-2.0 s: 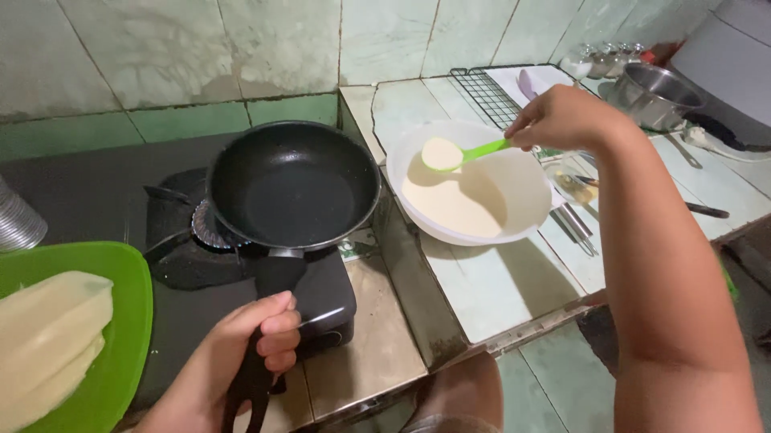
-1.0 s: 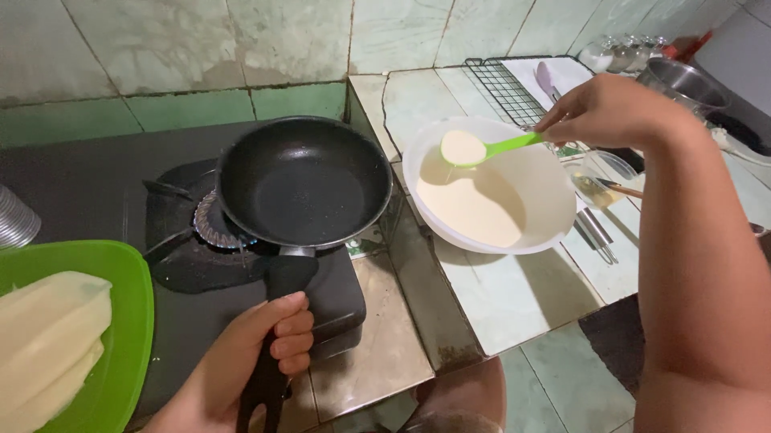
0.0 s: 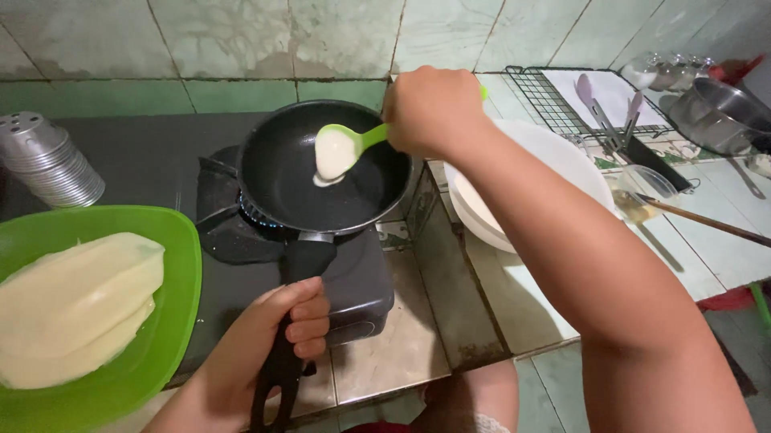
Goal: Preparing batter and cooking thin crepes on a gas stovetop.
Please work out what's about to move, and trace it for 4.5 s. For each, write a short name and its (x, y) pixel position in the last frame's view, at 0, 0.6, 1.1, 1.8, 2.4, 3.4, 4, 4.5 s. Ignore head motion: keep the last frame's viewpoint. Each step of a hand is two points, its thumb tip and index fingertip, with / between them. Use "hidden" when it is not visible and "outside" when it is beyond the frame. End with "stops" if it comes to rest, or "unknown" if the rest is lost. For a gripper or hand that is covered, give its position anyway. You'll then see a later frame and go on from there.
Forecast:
black frying pan: (325, 174) (298, 163) (292, 160) (294, 159) (303, 150) (314, 155) (292, 164) (309, 164)
green plastic ladle: (364, 141) (338, 136) (364, 145) (368, 111) (350, 82) (354, 91) (367, 111) (365, 94)
left hand: (313, 280)/(301, 302) (292, 294)/(269, 322) (276, 274)/(253, 299) (306, 233)/(297, 261) (296, 253)/(309, 257) (291, 255)/(278, 280) (267, 269)/(271, 281) (278, 269)/(292, 277)
right hand: (405, 132)/(394, 128) (391, 135)/(381, 128) (416, 146)/(407, 141) (425, 125)/(398, 111) (421, 96)/(383, 78) (420, 105)/(400, 95) (406, 124)/(399, 124) (415, 105)/(393, 99)

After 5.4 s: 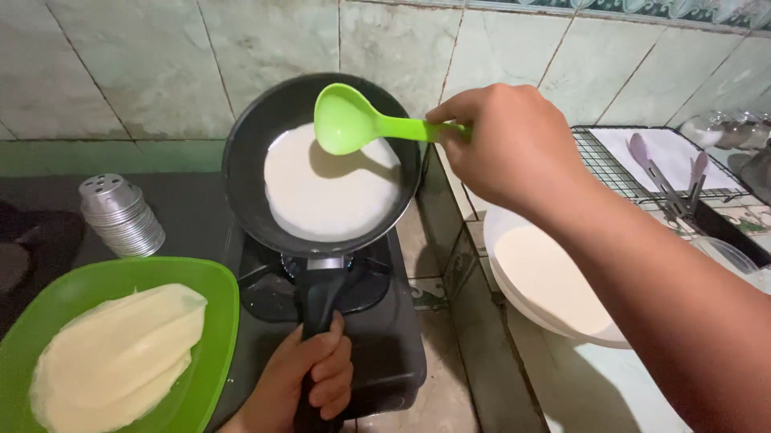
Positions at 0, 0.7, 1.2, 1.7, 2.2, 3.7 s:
black frying pan: (323, 171) (309, 156) (298, 213) (301, 223) stops
green plastic ladle: (383, 126) (390, 148) (390, 190) (539, 206) (562, 251) (598, 249)
left hand: (332, 326)/(331, 339) (321, 344)/(316, 346) (297, 331)/(283, 351) (300, 331)/(287, 351) (303, 323)/(303, 336) outside
right hand: (448, 133)/(435, 120) (452, 155)/(448, 146) (441, 196)/(436, 196) (613, 207)/(598, 206) (617, 264)/(611, 245) (644, 347)/(642, 368)

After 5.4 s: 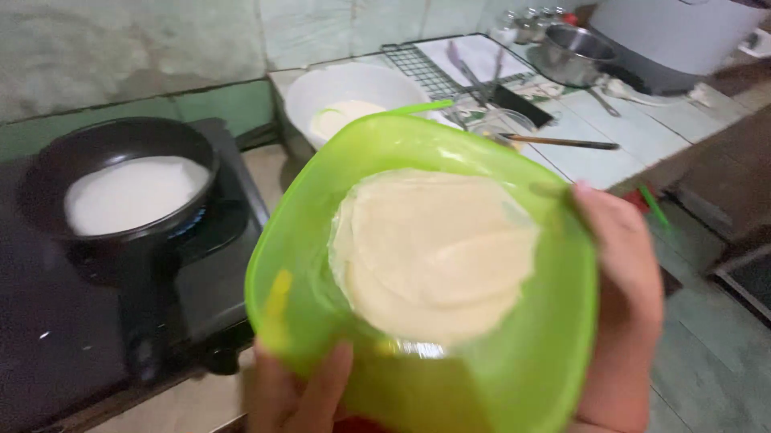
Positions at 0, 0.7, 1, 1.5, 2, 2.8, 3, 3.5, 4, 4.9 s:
green square plastic plate: (422, 274) (452, 283) (431, 256) (439, 260) stops
thin cooked crepe: (434, 250) (447, 268) (425, 246) (431, 245) (430, 250) (437, 230) (432, 226) (424, 254) stops
left hand: (317, 431)/(286, 376) (379, 366)/(358, 324) (367, 331)/(359, 301) (395, 216)/(390, 212) (426, 216)/(448, 189) (415, 198)/(412, 196) (410, 192)/(408, 192) (422, 208)/(418, 206) (422, 209)/(420, 207) (408, 213)/(404, 210)
right hand: (582, 188)/(552, 195) (509, 213)/(502, 220) (480, 195)/(478, 187) (452, 220)/(470, 226) (449, 218)/(458, 218) (455, 206)/(455, 208) (456, 208)/(454, 213) (454, 220)/(454, 230) (463, 257)/(461, 249) (464, 230)/(463, 231)

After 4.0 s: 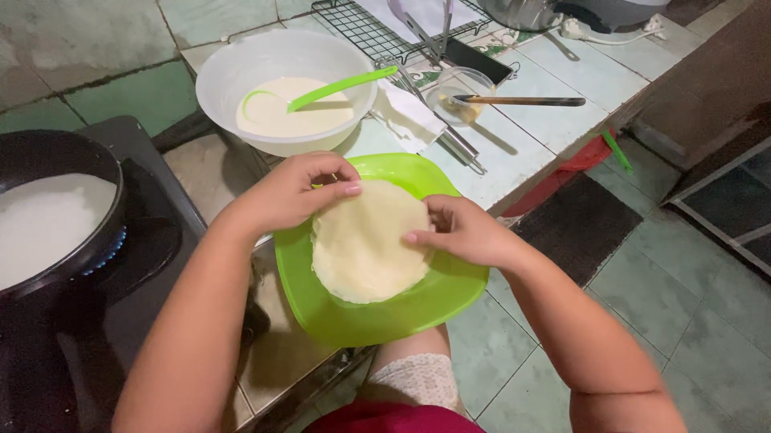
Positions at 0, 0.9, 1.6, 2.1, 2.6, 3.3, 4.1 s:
green square plastic plate: (378, 249) (378, 249) (378, 249) (378, 249) (374, 250) (351, 251) hidden
thin cooked crepe: (370, 241) (371, 236) (371, 243) (371, 243) (371, 243) (351, 228) hidden
left hand: (356, 191)/(356, 187) (346, 195)/(342, 191) (323, 213)/(325, 195) (324, 236)/(322, 229) (293, 229)/(272, 227) (218, 320)/(184, 262) unknown
right hand: (409, 236)/(409, 226) (409, 205)/(410, 205) (428, 219)/(434, 192) (424, 225)/(427, 218) (448, 222)/(454, 205) (508, 167)/(499, 159) outside

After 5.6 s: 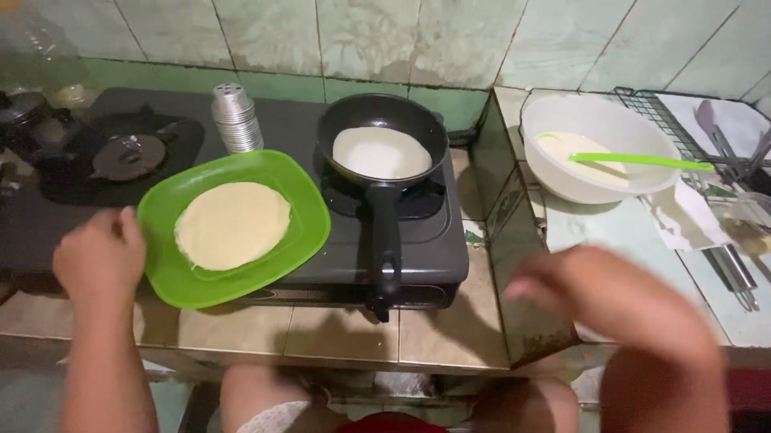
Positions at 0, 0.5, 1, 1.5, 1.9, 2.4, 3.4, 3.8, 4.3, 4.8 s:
green square plastic plate: (234, 229) (228, 228) (227, 231) (226, 234) (230, 236) (234, 233) (245, 229) (251, 225) (258, 223) (319, 197)
left hand: (124, 213)/(116, 229) (210, 162)/(212, 157) (188, 183)/(212, 161) (187, 181)/(206, 164) (187, 180)/(208, 165) (185, 177)/(205, 167) stops
right hand: (522, 296)/(519, 292) (681, 139)/(671, 138) (708, 131)/(692, 142) (708, 133)/(695, 143) (715, 138)/(701, 148) (717, 141)/(702, 150) (717, 139)/(703, 147) (715, 140)/(700, 147) (736, 144)/(714, 146) (747, 148)/outside

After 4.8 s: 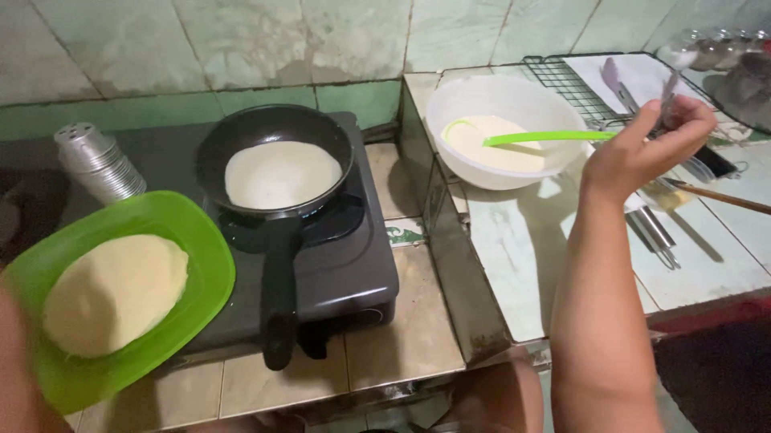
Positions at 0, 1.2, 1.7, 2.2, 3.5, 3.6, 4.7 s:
green plastic ladle: (517, 137) (530, 124) (561, 123) (576, 141) (581, 122) (578, 125) (531, 140)
right hand: (653, 109)/(675, 106) (596, 88)/(596, 83) (603, 92)/(599, 89) (627, 85)/(636, 76) (634, 92)/(644, 85) (620, 93)/(633, 86) (573, 114)/(586, 107)

